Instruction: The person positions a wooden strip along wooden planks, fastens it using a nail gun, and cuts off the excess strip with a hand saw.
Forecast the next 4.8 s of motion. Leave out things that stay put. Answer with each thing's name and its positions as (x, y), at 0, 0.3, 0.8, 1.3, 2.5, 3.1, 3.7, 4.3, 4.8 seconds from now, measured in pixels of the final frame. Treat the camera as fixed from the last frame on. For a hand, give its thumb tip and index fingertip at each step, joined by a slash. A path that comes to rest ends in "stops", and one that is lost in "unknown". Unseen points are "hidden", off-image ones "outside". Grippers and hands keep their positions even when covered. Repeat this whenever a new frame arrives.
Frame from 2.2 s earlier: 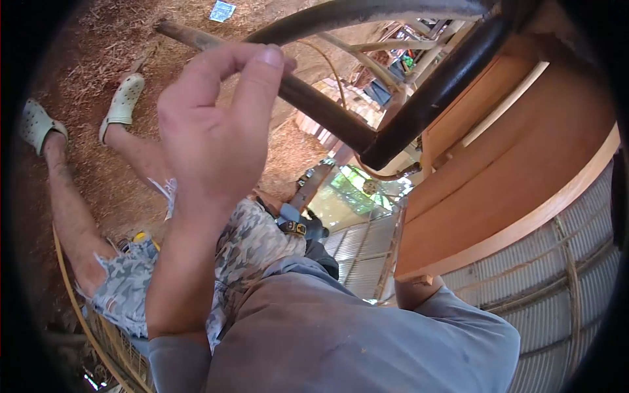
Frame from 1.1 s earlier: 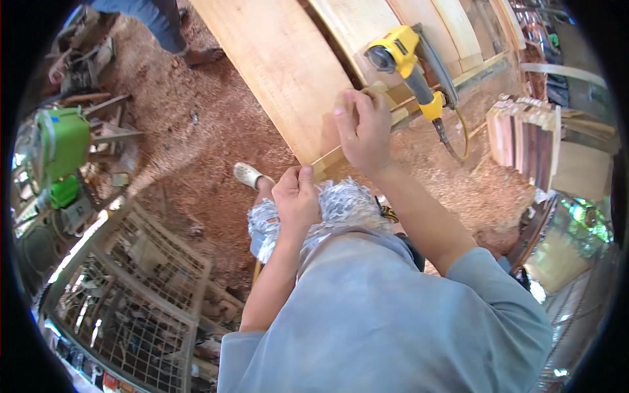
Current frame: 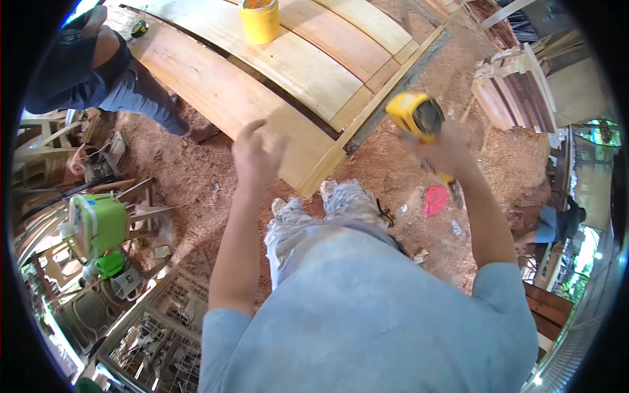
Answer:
yellow nail gun: (423, 128) (397, 156) (376, 133) (368, 125) (365, 122) (365, 121) (365, 121) (358, 128) (358, 128)
left hand: (280, 137)/(267, 134) (353, 118)/(331, 105) (366, 129)/(349, 113) (360, 128)/(348, 113) (361, 126)/(353, 112) (358, 125)/(351, 116) (357, 125)/(350, 116) (365, 128)/(355, 111) (365, 127)/(356, 111)
right hand: (414, 140)/(416, 127) (401, 181)/(397, 167) (387, 172)/(379, 158) (387, 170)/(380, 160) (390, 162)/(377, 150) (389, 164)/(377, 152) (389, 162)/(379, 152) (384, 173)/(369, 159) (382, 173)/(371, 158)

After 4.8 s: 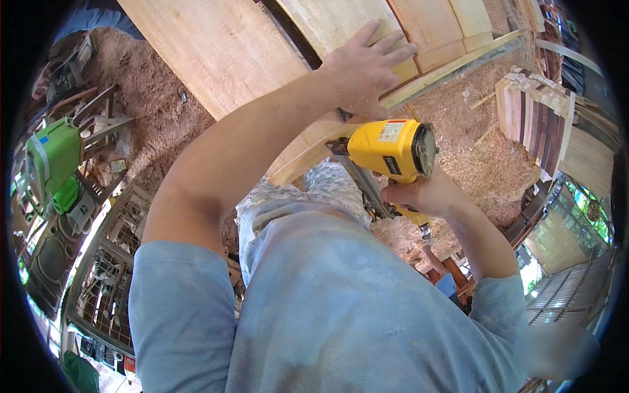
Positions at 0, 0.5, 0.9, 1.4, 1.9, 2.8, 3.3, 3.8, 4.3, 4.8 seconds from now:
yellow nail gun: (389, 158) (375, 167) (375, 166) (356, 179) (359, 179) (359, 178) (424, 173) (448, 149) (535, 121) hidden
thin wooden strip: (407, 90) (407, 90) (407, 90) (407, 90) (407, 90) (407, 90) (407, 90) (407, 90) (407, 90) (429, 67)
left hand: (386, 111)/(382, 81) (382, 111)/(380, 81) (383, 112)/(383, 82) (381, 110)/(381, 83) (384, 108)/(385, 81) (385, 109)/(385, 79) (370, 108)/(361, 87) (325, 170)/(305, 166) (311, 164)/(292, 149) (261, 146)/(261, 145)
right hand: (384, 195)/(378, 162) (375, 206)/(364, 171) (374, 204)/(362, 169) (358, 213)/(352, 191) (357, 213)/(355, 194) (356, 211)/(353, 188) (421, 192)/(422, 171) (436, 160)/(437, 150) (528, 127)/(531, 116) unknown

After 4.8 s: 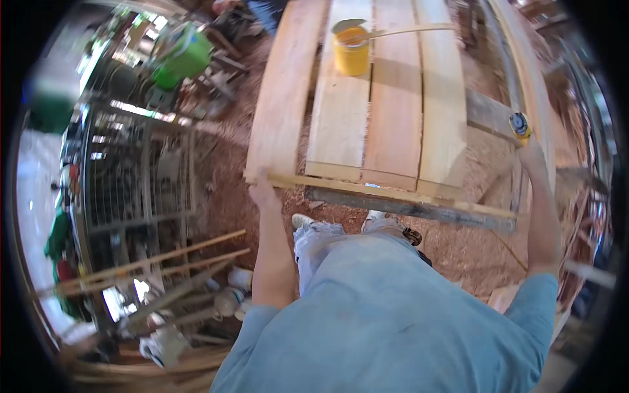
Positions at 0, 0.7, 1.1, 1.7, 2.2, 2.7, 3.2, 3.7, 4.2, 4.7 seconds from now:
yellow nail gun: (520, 130) (468, 92) (474, 105) stops
thin wooden strip: (383, 194) (357, 191) (366, 192) (345, 180) (338, 187) (363, 189) (353, 188) (366, 190) (372, 191) (372, 191)
left hand: (261, 164)/(264, 170) (272, 168)/(268, 175) (255, 166)/(255, 172) (232, 181)/(252, 188) (242, 173)/(254, 178) (267, 164)/(260, 174) (235, 159)/(249, 167) (206, 194)/(209, 199) (206, 152)/(208, 160) (214, 171)/(213, 176)
right hand: (521, 138)/(527, 134) (461, 96)/(477, 86) (450, 125)/(452, 115) (283, 175)/(276, 157) (269, 184)/(267, 167) (318, 177)/(317, 170) (292, 190)/(292, 188) (281, 187)/(309, 180) (233, 187)/(246, 175) (277, 183)/(308, 184)

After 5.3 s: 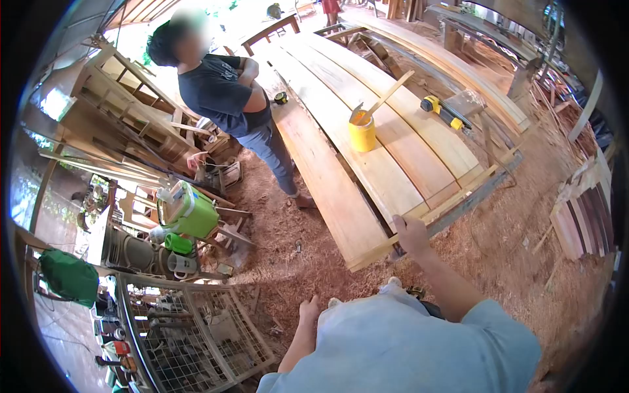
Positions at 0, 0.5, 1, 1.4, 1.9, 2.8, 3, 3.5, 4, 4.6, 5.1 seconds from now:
thin wooden strip: (444, 207) (448, 205) (437, 210) (437, 210) (429, 214) (406, 248) (399, 260) (370, 298) stops
left hand: (317, 292)/(318, 298) (347, 263)/(343, 268) (346, 263)/(341, 267) (289, 237)/(291, 241) (353, 258)/(351, 253) (361, 276)/(358, 265) (354, 267)/(350, 258) (323, 290)/(321, 286) outside outside outside
right hand: (393, 218)/(398, 225) (379, 269)/(375, 243) (374, 282)/(365, 261) (385, 258)/(385, 234) (381, 274)/(372, 250) (377, 266)/(372, 234) (368, 272)/(357, 240) (354, 268)/(344, 238) (345, 267)/(344, 237) (179, 380)/(181, 377) outside/(123, 391)

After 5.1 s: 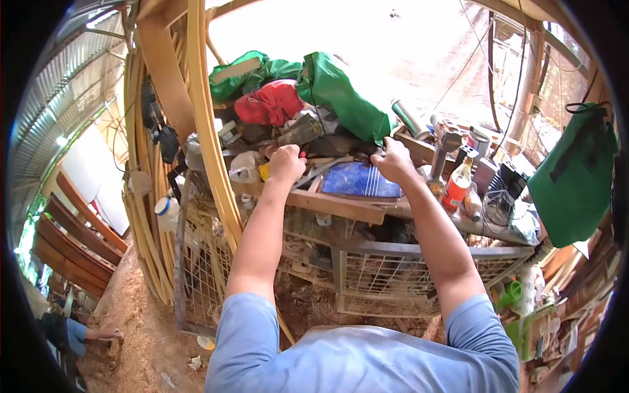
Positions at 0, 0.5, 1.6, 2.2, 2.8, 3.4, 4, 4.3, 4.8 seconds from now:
hand saw: (339, 160) (331, 141) (397, 286) outside outside outside outside outside hidden
small red-handled tool: (301, 155) (282, 124) (319, 166) hidden hidden hidden hidden hidden hidden
left hand: (308, 156)/(295, 151) (284, 124)/(280, 121) (307, 172)/(310, 183) outside outside outside outside outside outside
right hand: (375, 156)/(387, 141) (370, 138)/(380, 139) (414, 380)/(420, 371) outside outside outside outside outside unknown

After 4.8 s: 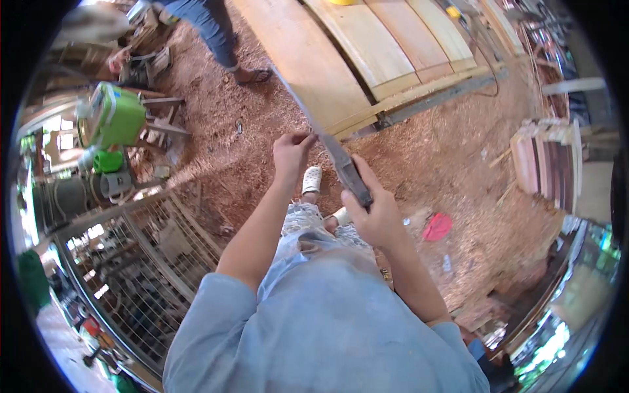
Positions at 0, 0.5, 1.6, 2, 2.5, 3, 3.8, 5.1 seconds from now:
hand saw: (322, 138) (356, 196) (362, 211) (321, 132) (321, 146) (339, 170) (336, 181) (448, 182)
thin wooden strip: (418, 93) (415, 110) (425, 109) (419, 106) (413, 105) (412, 103) (422, 93) (449, 83)
long wooden plank: (305, 59) (305, 59) (305, 59) (305, 59) (305, 59) (305, 59) (305, 59) (294, 38)
left hand: (310, 130)/(309, 132) (313, 127)/(309, 125) (306, 128)/(304, 125) (311, 127)/(306, 127) (311, 128)/(306, 128) (314, 126)/(310, 127) (293, 142)/(293, 142) (317, 87)/(297, 86)
right hand: (345, 194)/(353, 159) (390, 269)/(400, 237) (377, 254)/(385, 221) (340, 181)/(348, 147) (343, 193)/(350, 162) (369, 228)/(376, 196) (357, 209)/(365, 186) (460, 244)/(468, 216)

